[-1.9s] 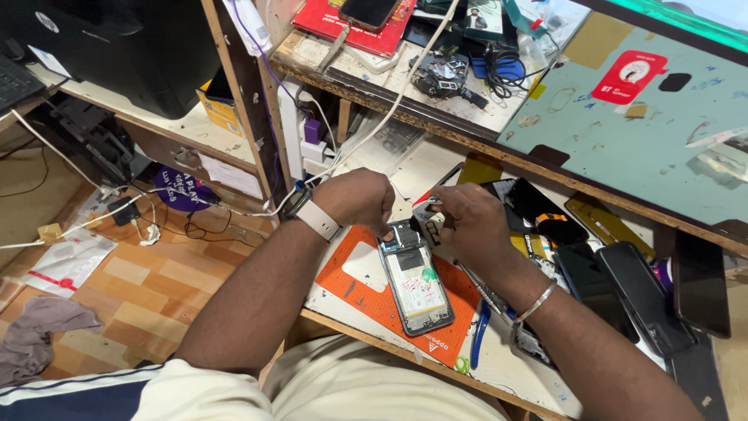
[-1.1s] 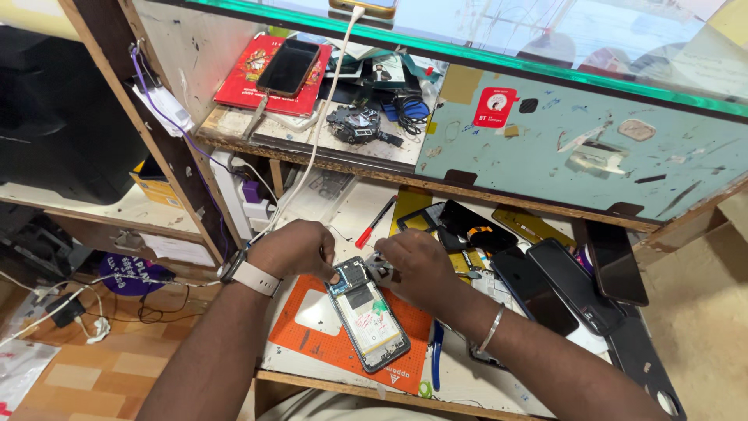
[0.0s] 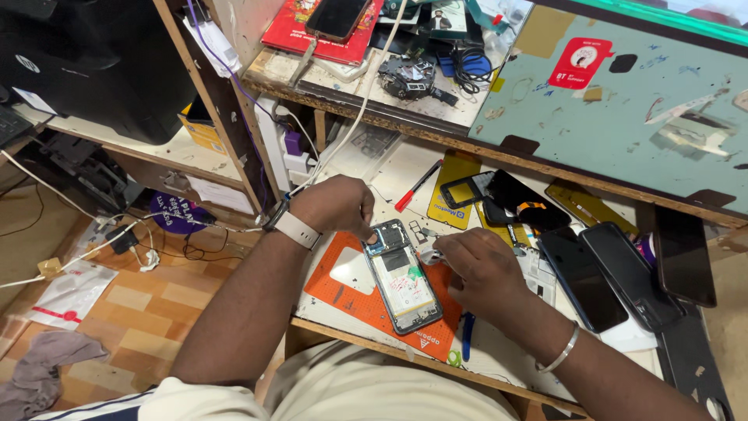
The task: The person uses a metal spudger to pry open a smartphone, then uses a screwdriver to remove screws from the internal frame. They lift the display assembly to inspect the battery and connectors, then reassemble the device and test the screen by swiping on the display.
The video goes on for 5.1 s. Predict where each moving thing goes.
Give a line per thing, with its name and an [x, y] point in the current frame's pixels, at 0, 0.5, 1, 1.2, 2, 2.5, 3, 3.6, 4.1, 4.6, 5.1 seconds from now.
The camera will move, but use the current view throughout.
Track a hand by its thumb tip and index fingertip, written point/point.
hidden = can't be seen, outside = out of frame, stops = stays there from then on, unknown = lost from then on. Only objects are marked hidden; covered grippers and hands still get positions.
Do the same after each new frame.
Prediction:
white and blue glue tube: [431, 256] [439, 276] [449, 296] [452, 303] [421, 213] [387, 214] [385, 217] [419, 209] [381, 220] [386, 239] [392, 258]
left hand: [368, 246]/[359, 227] [367, 247]/[359, 228] [367, 244]/[359, 226] [367, 245]/[359, 227] [371, 251]/[360, 232] [414, 325]/[376, 257] [415, 327]/[375, 258] [415, 325]/[374, 257] [363, 284]/[343, 244] [359, 284]/[345, 237] [356, 292]/[356, 235]
right hand: [455, 271]/[439, 248] [467, 299]/[448, 270] [475, 322]/[459, 292] [481, 328]/[463, 297] [432, 221]/[426, 203] [405, 223]/[392, 203] [405, 222]/[390, 204] [438, 217]/[427, 201] [399, 226]/[386, 208] [412, 250]/[394, 228] [419, 272]/[400, 246]

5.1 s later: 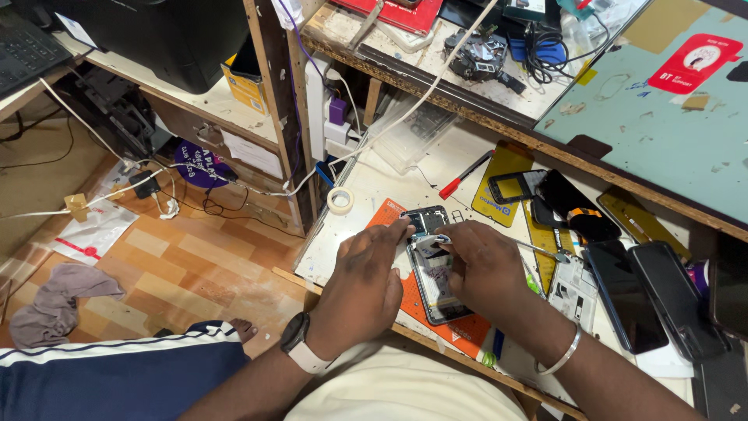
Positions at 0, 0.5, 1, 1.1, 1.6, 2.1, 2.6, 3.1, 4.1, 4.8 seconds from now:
white and blue glue tube: [430, 246] [438, 264] [449, 299] [451, 306] [467, 318] [495, 307] [497, 289] [480, 247] [539, 197] [623, 356]
left hand: [393, 276]/[403, 218] [395, 278]/[406, 222] [402, 283]/[409, 223] [402, 282]/[408, 225] [400, 283]/[408, 226] [398, 283]/[409, 226] [401, 285]/[408, 227] [399, 284]/[410, 228] [402, 289]/[407, 233] [398, 281]/[409, 230]
right hand: [455, 264]/[441, 235] [464, 286]/[447, 255] [480, 316]/[460, 288] [477, 323]/[461, 292] [498, 339]/[475, 307] [526, 325]/[505, 299] [522, 305]/[505, 281] [506, 259]/[489, 244] [541, 198]/[559, 177] [620, 341]/[621, 319]

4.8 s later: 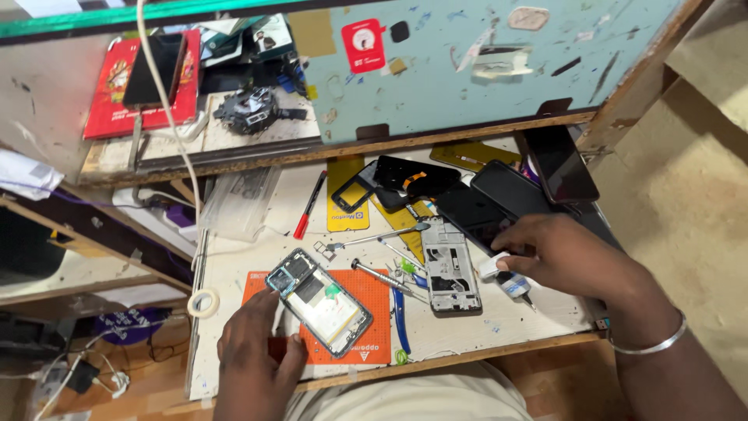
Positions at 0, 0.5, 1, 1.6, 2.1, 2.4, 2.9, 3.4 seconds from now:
left hand: [295, 338]/[274, 291] [299, 216]/[293, 199] [285, 227]/[276, 221] [285, 228]/[278, 222] [288, 228]/[280, 224] [288, 226]/[279, 224] [277, 223]/[268, 221] [297, 228]/[285, 215]
right hand: [497, 265]/[493, 245] [496, 151]/[506, 142] [508, 176]/[519, 165] [536, 214]/[537, 207] [542, 220]/[534, 210] [546, 226]/[542, 216] [532, 197]/[531, 187] [415, 227]/[411, 214]

